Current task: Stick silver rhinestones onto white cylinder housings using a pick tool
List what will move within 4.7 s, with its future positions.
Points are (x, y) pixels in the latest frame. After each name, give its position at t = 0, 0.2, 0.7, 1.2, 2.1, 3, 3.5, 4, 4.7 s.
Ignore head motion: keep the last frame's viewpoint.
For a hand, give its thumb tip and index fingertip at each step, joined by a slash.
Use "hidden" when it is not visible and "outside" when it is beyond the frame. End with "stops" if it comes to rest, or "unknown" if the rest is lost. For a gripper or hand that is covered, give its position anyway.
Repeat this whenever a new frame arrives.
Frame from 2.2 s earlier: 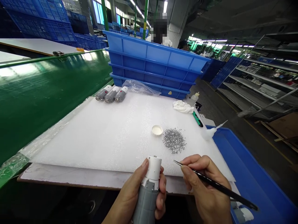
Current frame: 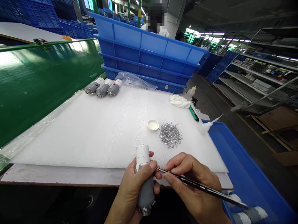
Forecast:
white and gray cylinder housing: (145, 180) (144, 180) (143, 180) (142, 181) (140, 184) (140, 182) (142, 179) (142, 175) (134, 170)
black tweezers pick tool: (201, 187) (201, 188) (198, 188) (193, 170) (164, 120) (197, 164) (195, 179) (196, 180) (194, 192)
left hand: (156, 158)/(153, 154) (156, 156)/(151, 153) (155, 156)/(151, 153) (152, 156)/(149, 153) (149, 162)/(151, 163) (142, 158)/(148, 156) (146, 158)/(147, 158) (148, 160)/(147, 160) (145, 161)/(138, 160)
right hand: (167, 175)/(176, 180) (165, 173)/(175, 180) (164, 172)/(173, 179) (167, 166)/(175, 172) (155, 126)/(160, 127) (163, 147)/(170, 158) (162, 157)/(166, 169) (161, 158)/(165, 170) (157, 165)/(162, 179)

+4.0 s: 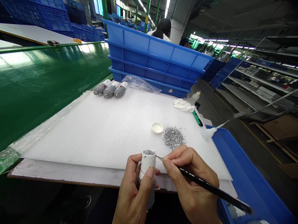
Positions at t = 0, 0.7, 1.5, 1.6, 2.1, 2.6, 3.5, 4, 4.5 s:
white and gray cylinder housing: (148, 176) (140, 171) (142, 193) (143, 194) (148, 195) (147, 186) (142, 183) (146, 181) (144, 181)
black tweezers pick tool: (204, 184) (202, 196) (208, 197) (208, 198) (203, 196) (199, 157) (184, 161) (198, 177) (196, 198)
left hand: (154, 162)/(153, 162) (150, 163)/(144, 162) (146, 158)/(159, 171) (147, 159)/(160, 177) (151, 160)/(164, 201) (158, 163)/(160, 163) (156, 161)/(153, 158) (157, 158)/(156, 154) (156, 161)/(153, 157)
right hand: (168, 160)/(173, 173) (163, 167)/(169, 181) (170, 175)/(179, 181) (169, 178)/(179, 182) (167, 177)/(176, 184) (177, 146)/(182, 151) (171, 148)/(171, 153) (170, 170)/(179, 175) (168, 177)/(170, 185)

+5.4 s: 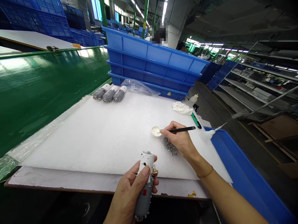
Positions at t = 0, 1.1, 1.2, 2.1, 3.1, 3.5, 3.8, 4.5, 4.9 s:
white and gray cylinder housing: (145, 185) (147, 179) (147, 179) (149, 178) (143, 175) (144, 174) (143, 172) (152, 186) (149, 186)
black tweezers pick tool: (178, 130) (197, 174) (197, 179) (195, 183) (192, 188) (192, 189) (199, 187) (203, 166) (199, 171)
left hand: (150, 160)/(155, 159) (156, 163)/(151, 165) (157, 165)/(152, 166) (160, 166)/(153, 170) (154, 168)/(144, 170) (152, 166)/(144, 169) (152, 162)/(144, 168) (155, 164)/(167, 168) (165, 174)/(160, 167)
right hand: (160, 130)/(167, 133) (171, 164)/(180, 171) (171, 169)/(178, 177) (172, 168)/(180, 177) (168, 173)/(175, 181) (168, 172)/(174, 181) (175, 170)/(182, 177) (180, 155)/(185, 160) (179, 159)/(183, 163)

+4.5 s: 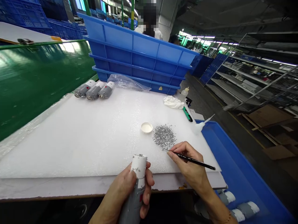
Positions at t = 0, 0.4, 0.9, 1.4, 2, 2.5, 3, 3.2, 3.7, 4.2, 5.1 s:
white and gray cylinder housing: (136, 188) (134, 187) (136, 187) (138, 188) (135, 189) (134, 188) (132, 191) (132, 192) (130, 190) (128, 189) (131, 177)
black tweezers pick tool: (191, 160) (187, 165) (196, 172) (178, 202) (191, 189) (190, 186) (183, 145) (170, 124) (160, 122) (179, 138) (184, 189)
left hand: (138, 164)/(153, 167) (150, 173)/(147, 165) (150, 166)/(148, 163) (150, 166)/(149, 161) (149, 165)/(148, 160) (147, 165)/(146, 161) (140, 164)/(147, 166) (142, 168)/(145, 175) (146, 172)/(143, 176) (133, 166)/(143, 165) (140, 166)/(132, 166)
right hand: (169, 151)/(174, 155) (168, 155)/(172, 158) (171, 160)/(178, 164) (160, 186)/(164, 198) (157, 180)/(168, 185) (158, 179)/(168, 186) (158, 145)/(167, 150) (152, 128)/(158, 130) (147, 128)/(153, 129) (154, 134)/(161, 139) (152, 167)/(160, 180)

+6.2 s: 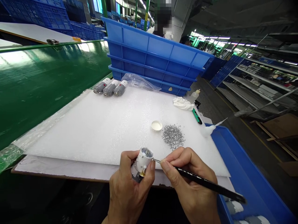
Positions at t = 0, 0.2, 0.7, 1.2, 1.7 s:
white and gray cylinder housing: (142, 166) (142, 165) (142, 164) (140, 164) (147, 190)
black tweezers pick tool: (199, 180) (199, 179) (198, 175) (197, 174) (201, 192)
left hand: (150, 159)/(141, 159) (149, 159)/(141, 160) (149, 159)/(141, 161) (149, 156)/(142, 164) (151, 158)/(166, 189)
right hand: (165, 161)/(173, 173) (164, 159)/(172, 171) (164, 159)/(172, 171) (163, 160)/(172, 168) (168, 174)/(176, 178)

